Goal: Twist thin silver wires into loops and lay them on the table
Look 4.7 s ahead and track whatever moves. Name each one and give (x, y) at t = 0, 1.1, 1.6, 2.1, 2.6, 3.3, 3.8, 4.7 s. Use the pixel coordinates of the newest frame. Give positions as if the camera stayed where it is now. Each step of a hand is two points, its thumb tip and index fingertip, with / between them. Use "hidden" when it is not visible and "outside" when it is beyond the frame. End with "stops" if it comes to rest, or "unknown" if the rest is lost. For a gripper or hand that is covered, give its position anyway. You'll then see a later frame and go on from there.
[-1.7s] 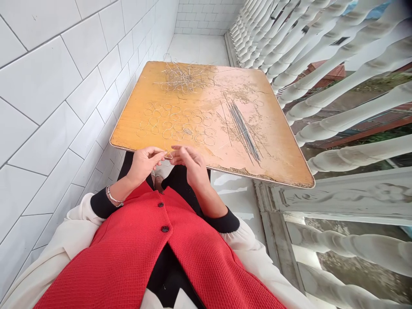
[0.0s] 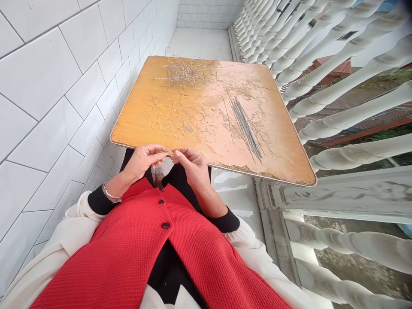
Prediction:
left hand: (167, 155)/(169, 153) (173, 158)/(170, 162) (171, 157)/(168, 161) stops
right hand: (175, 150)/(173, 153) (176, 140)/(172, 149) (176, 143)/(173, 151) (168, 155)/(169, 157) (170, 155)/(170, 156) (172, 143)/(171, 149) (171, 150)/(169, 152) (168, 156)/(168, 158)

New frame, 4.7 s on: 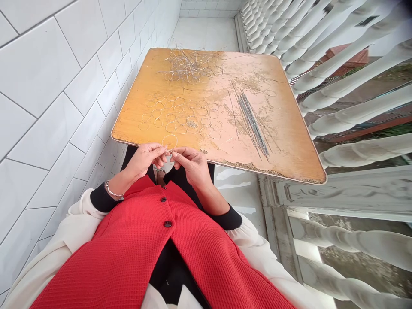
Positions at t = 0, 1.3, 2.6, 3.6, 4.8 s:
left hand: (172, 145)/(168, 157) (169, 146)/(163, 147) (170, 154)/(168, 156) (172, 149)/(168, 158) (177, 159)/(174, 163)
right hand: (170, 153)/(170, 155) (171, 150)/(174, 154) (172, 148)/(174, 152) (182, 130)/(167, 142) (184, 127)/(171, 142)

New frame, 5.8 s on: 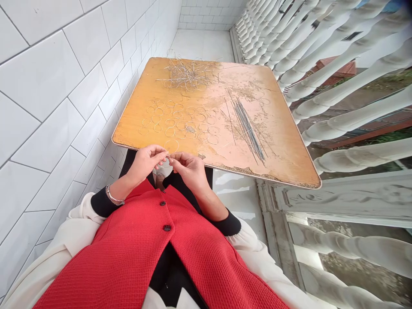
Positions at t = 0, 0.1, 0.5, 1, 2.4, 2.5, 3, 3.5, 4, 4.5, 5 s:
left hand: (168, 153)/(166, 155) (168, 153)/(166, 155) (169, 153)/(166, 157) (169, 151)/(165, 155) (167, 153)/(163, 158) (167, 153)/(163, 157) (168, 151)/(166, 155) (168, 150)/(164, 155) (172, 159)/(169, 160) (172, 157)/(170, 165) (171, 156)/(168, 165)
right hand: (168, 159)/(168, 161) (168, 160)/(167, 161) (167, 160)/(167, 162) (169, 157)/(171, 160) (175, 157)/(164, 156) (175, 157)/(165, 155) (174, 155)/(169, 157) (177, 149)/(173, 151) (176, 142)/(176, 151) (179, 141)/(177, 147) (185, 136)/(172, 141)

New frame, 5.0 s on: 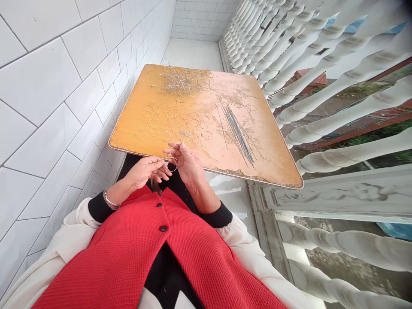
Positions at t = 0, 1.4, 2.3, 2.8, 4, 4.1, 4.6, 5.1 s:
left hand: (168, 161)/(165, 169) (164, 148)/(162, 156) (167, 152)/(161, 164) (166, 157)/(161, 158) (164, 148)/(161, 157) (164, 148)/(161, 157) (162, 147)/(159, 156) (165, 157)/(162, 162)
right hand: (181, 141)/(169, 145) (169, 149)/(167, 150) (168, 153)/(166, 156) (170, 156)/(168, 161) (166, 157)/(168, 162) stops

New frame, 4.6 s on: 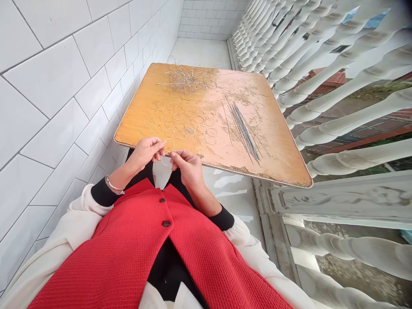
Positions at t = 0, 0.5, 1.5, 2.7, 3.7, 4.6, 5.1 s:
thin silver wire loop: (167, 159) (168, 157) (166, 153) (166, 154) (170, 156) (173, 155) (176, 115)
left hand: (166, 141)/(163, 151) (168, 151)/(166, 156) (166, 146)/(162, 151) (168, 148)/(166, 151) (171, 154)/(166, 160) (172, 152)/(168, 154) (173, 114)/(173, 115)
right hand: (170, 152)/(170, 157) (170, 152)/(169, 156) (177, 148)/(169, 153) (162, 158)/(166, 147) (171, 149)/(173, 157) (181, 144)/(178, 147) (211, 144)/(208, 147)

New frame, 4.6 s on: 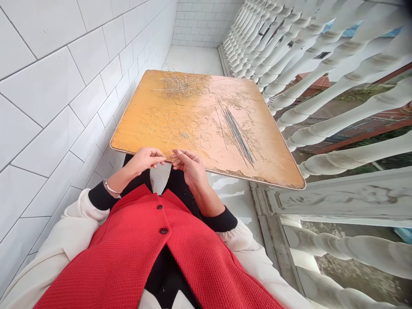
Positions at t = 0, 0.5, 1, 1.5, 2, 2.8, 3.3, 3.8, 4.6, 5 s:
thin silver wire loop: (169, 160) (171, 121) (159, 150) (155, 151) (155, 151) hidden hidden hidden hidden hidden
left hand: (167, 158)/(164, 160) (168, 120)/(168, 121) (157, 149)/(156, 151) (150, 150)/(148, 148) (155, 160)/(157, 156) (161, 169)/(162, 155) (169, 164)/(166, 149) (168, 164)/(166, 146) (168, 164)/(163, 148) (167, 169)/(161, 152)
right hand: (177, 150)/(174, 152) (207, 149)/(203, 151) (199, 151)/(195, 153) (196, 152)/(192, 154) (193, 153)/(189, 155) (165, 165)/(163, 149) (171, 155)/(169, 142) (178, 154)/(172, 145) (164, 155)/(163, 142) (158, 149)/(160, 136)

